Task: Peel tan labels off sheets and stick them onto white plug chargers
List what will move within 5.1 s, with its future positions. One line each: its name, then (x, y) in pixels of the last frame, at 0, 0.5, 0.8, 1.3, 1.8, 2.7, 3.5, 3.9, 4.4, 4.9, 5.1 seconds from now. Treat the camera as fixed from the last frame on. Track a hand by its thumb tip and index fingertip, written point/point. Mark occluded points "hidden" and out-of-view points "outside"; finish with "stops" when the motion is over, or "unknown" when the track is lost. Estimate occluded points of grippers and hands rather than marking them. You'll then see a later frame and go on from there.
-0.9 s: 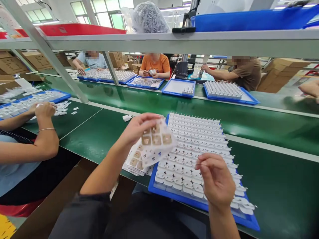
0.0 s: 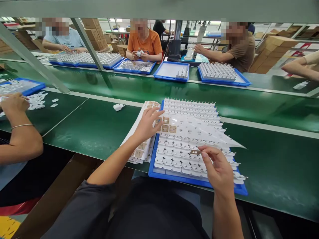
white backing sheet with tan labels: (197, 132) (190, 140) stops
tan label: (195, 152) (186, 159) (164, 172) (160, 172) (169, 157) (170, 157) (167, 157) stops
white plug charger: (159, 163) (157, 164) (157, 148) (164, 152) stops
left hand: (162, 124)/(165, 115) (157, 167)/(159, 161) (156, 154)/(155, 142) (165, 165)/(167, 145) (166, 164)/(169, 146) (166, 164)/(170, 147) (165, 163)/(170, 147) (165, 162)/(170, 147) (163, 162)/(164, 146) (163, 159)/(165, 152) (161, 158)/(164, 152)
right hand: (203, 154)/(202, 152) (192, 160)/(192, 156) (172, 168)/(171, 168) (166, 168)/(166, 168) (175, 153)/(174, 151) (176, 153)/(175, 152) (170, 155)/(171, 151) (170, 154)/(170, 150) (162, 161)/(162, 147) (164, 156)/(164, 150) (165, 155)/(164, 152)

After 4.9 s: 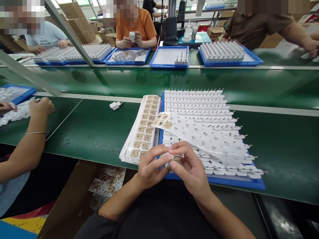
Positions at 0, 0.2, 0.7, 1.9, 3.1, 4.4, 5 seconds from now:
white backing sheet with tan labels: (198, 136) (198, 136) (198, 136) (198, 136) (202, 133) (192, 137) (196, 136)
white plug charger: (171, 161) (170, 162) (168, 164) (77, 145) (94, 119) (94, 119) hidden
tan label: hidden hidden hidden hidden (165, 124) (186, 143) (182, 152)
left hand: (170, 163)/(173, 157) (169, 162)/(172, 158) (169, 164)/(172, 160) (91, 142)/(81, 138) (157, 122)/(161, 130) (168, 146)/(162, 144) (161, 157)/(158, 147)
right hand: (172, 161)/(171, 156) (173, 160)/(171, 158) (176, 160)/(170, 158) (118, 193)/(117, 187) (175, 130)/(171, 125) (194, 142)/(192, 141) (190, 152)/(189, 153)

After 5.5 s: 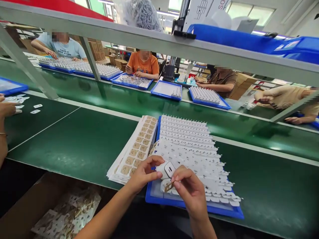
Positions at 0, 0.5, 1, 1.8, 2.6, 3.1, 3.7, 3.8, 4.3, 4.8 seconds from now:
tan label: (169, 187) (167, 181) (166, 174) (165, 175) (163, 170) (164, 172) (167, 173) (166, 175) (163, 170) (166, 176)
left hand: (163, 174)/(163, 163) (164, 180)/(166, 162) (165, 184)/(168, 164) (165, 186)/(167, 163) (162, 179)/(164, 162) (164, 178)/(163, 165) (165, 178)/(167, 168) (165, 177)/(168, 168) (161, 175)/(161, 163) (164, 179)/(167, 170)
right hand: (175, 181)/(175, 183) (173, 175)/(173, 175) (172, 171)/(173, 171) (171, 170)/(171, 170) (161, 172)/(166, 160) (163, 172)/(163, 164) (167, 169)/(166, 168) (167, 169)/(167, 169) (166, 179)/(164, 163) (168, 173)/(168, 170)

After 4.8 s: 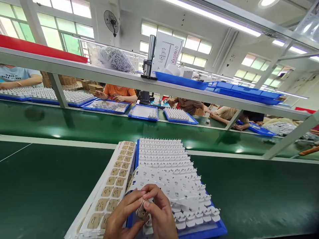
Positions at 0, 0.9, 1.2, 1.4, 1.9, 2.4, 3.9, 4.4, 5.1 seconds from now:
white backing sheet with tan labels: (167, 185) (167, 185) (167, 185) (167, 185) (167, 185) (162, 183) (176, 183) (175, 182) (174, 181)
tan label: (143, 210) (135, 208) outside hidden hidden hidden hidden hidden hidden
white plug charger: (143, 208) (134, 196) (69, 203) (49, 211) (70, 175) (68, 178) stops
left hand: (142, 215)/(143, 202) (133, 206)/(131, 189) (71, 205)/(67, 192) (49, 216)/(45, 203) (69, 181)/(66, 174) (114, 191)/(118, 171) (141, 190)/(148, 189) (143, 187)/(147, 188) (145, 189)/(149, 190)
right hand: (144, 205)/(145, 202) (140, 215)/(135, 217) outside outside outside (170, 199)/(168, 179) (154, 189)/(149, 184) (157, 186)/(155, 186) (156, 191)/(156, 180)

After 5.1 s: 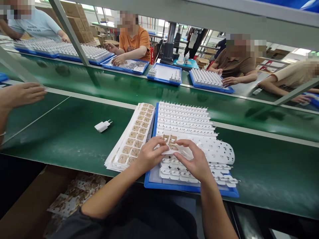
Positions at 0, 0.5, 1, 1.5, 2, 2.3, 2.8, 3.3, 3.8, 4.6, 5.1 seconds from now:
tan label: (173, 147) (173, 151) (171, 151) (170, 153) (171, 153) (174, 150) (177, 143) (172, 142) (172, 147) (183, 137) (168, 142)
left hand: (165, 148)/(169, 150) (166, 150)/(170, 153) (170, 154)/(171, 156) (169, 156)/(172, 158) (166, 156)/(172, 160) (165, 156)/(168, 161) (162, 150)/(167, 154) (163, 146)/(171, 145) (167, 146)/(171, 147) (166, 146)/(170, 144) (165, 149)/(167, 139)
right hand: (176, 152)/(176, 143) (173, 155)/(172, 150) (174, 156)/(171, 153) (175, 159)/(171, 156) (175, 154)/(171, 156) (179, 148)/(176, 150) (181, 145)/(176, 144) (176, 144)/(172, 144) (178, 152)/(174, 149) (186, 139)/(181, 135) (172, 149)/(167, 144)

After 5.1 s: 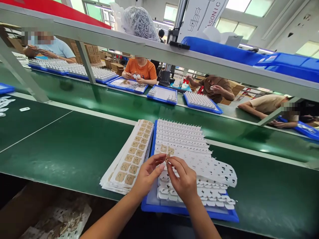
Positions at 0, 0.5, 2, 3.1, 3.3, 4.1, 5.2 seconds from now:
tan label: (167, 158) (166, 163) (153, 200) (160, 180) (160, 179) (157, 179) (158, 183)
white plug charger: (163, 194) (163, 194) (155, 178) (155, 180) (155, 180) (154, 178) (155, 180)
left hand: (165, 165)/(166, 155) (161, 168)/(162, 161) (155, 188)/(154, 171) (156, 187)/(159, 170) (156, 187)/(159, 170) (154, 184)/(157, 171) (158, 185)/(157, 181)
right hand: (171, 165)/(167, 159) (171, 161)/(169, 162) (159, 193)/(158, 196) (165, 176)/(165, 177) (165, 176)/(165, 177) (161, 174)/(163, 171) (161, 177)/(160, 175)

